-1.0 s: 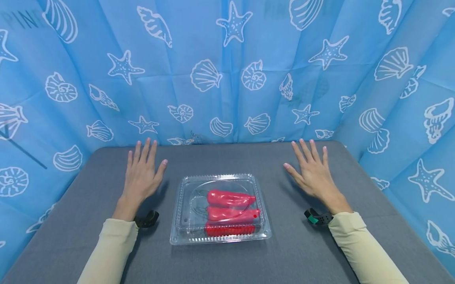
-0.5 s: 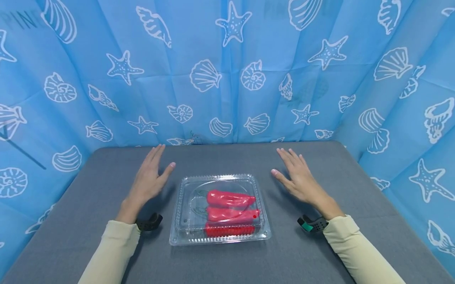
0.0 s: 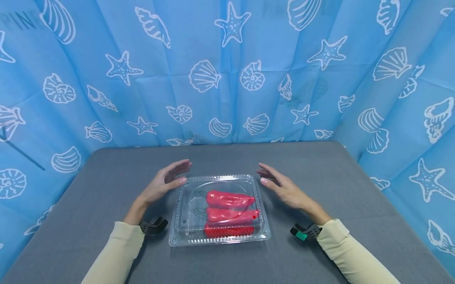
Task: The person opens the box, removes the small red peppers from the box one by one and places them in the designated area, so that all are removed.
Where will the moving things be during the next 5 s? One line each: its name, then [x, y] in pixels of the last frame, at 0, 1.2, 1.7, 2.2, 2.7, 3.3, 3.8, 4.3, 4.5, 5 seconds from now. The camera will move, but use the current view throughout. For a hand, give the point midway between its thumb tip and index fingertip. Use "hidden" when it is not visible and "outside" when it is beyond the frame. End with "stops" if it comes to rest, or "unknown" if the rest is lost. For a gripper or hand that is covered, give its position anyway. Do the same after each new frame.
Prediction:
clear plastic clamshell box: [220, 210] [225, 200] [227, 199] [223, 197] [219, 190] stops
left hand: [191, 171] [194, 176] [193, 180] [194, 180] [191, 176] stops
right hand: [265, 172] [260, 176] [262, 174] [262, 173] [257, 182] [252, 190] [252, 188] [251, 187] stops

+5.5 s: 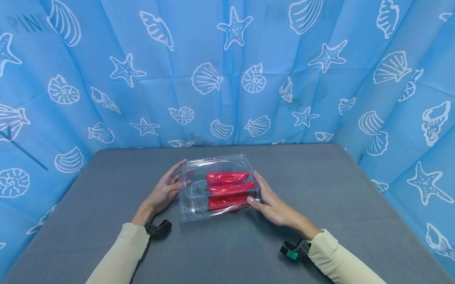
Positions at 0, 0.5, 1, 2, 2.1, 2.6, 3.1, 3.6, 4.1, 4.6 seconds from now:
clear plastic clamshell box: [220, 188] [219, 187] [219, 188] [224, 192] [224, 192] [223, 194] stops
left hand: [190, 172] [190, 173] [191, 173] [198, 189] stops
right hand: [255, 185] [256, 185] [258, 182] [263, 155] [262, 153] [258, 153] [258, 158] [259, 164] [261, 162] [243, 181]

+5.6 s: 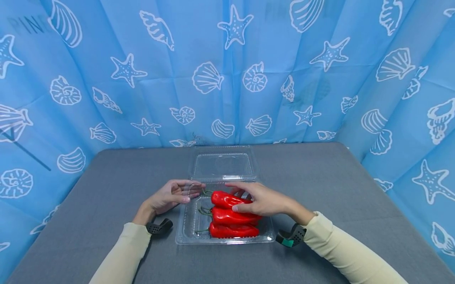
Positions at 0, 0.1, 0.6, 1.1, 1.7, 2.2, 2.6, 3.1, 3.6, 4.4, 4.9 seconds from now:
small red pepper: [232, 201] [232, 202] [231, 203] [233, 200] [238, 192] [256, 172] [271, 162] [271, 169] stops
right hand: [234, 198] [234, 198] [233, 200] [235, 195] [239, 187] [256, 166] [276, 156] [277, 163] stops

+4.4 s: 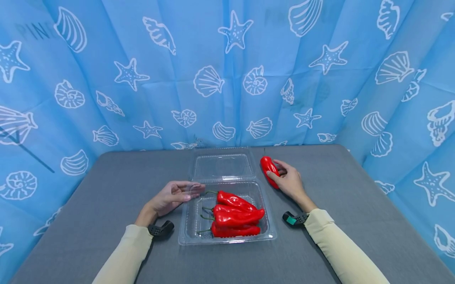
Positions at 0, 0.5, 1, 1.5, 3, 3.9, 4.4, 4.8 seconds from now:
right hand: [276, 167] [277, 167] [278, 167] [281, 162] [240, 206] [243, 219] [242, 215] [239, 214]

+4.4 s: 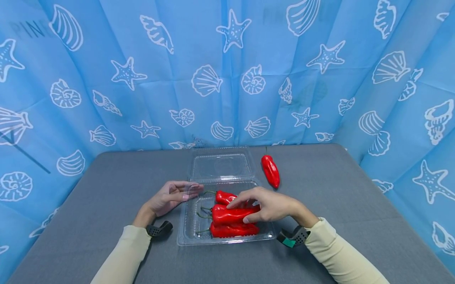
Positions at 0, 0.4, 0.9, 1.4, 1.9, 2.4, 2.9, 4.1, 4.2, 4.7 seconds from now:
small red pepper: [235, 215] [233, 214] [234, 202] [240, 188] [255, 169] [276, 160] [287, 162] [284, 170] stops
right hand: [241, 215] [238, 213] [238, 203] [246, 190] [261, 171] [281, 157] [292, 159] [288, 166] stops

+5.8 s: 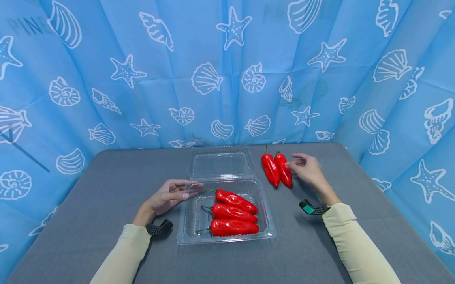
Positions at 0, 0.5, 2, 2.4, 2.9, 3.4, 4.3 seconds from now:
right hand: [295, 160] [286, 158] [243, 187] [236, 193] [231, 195] [233, 197] [232, 200]

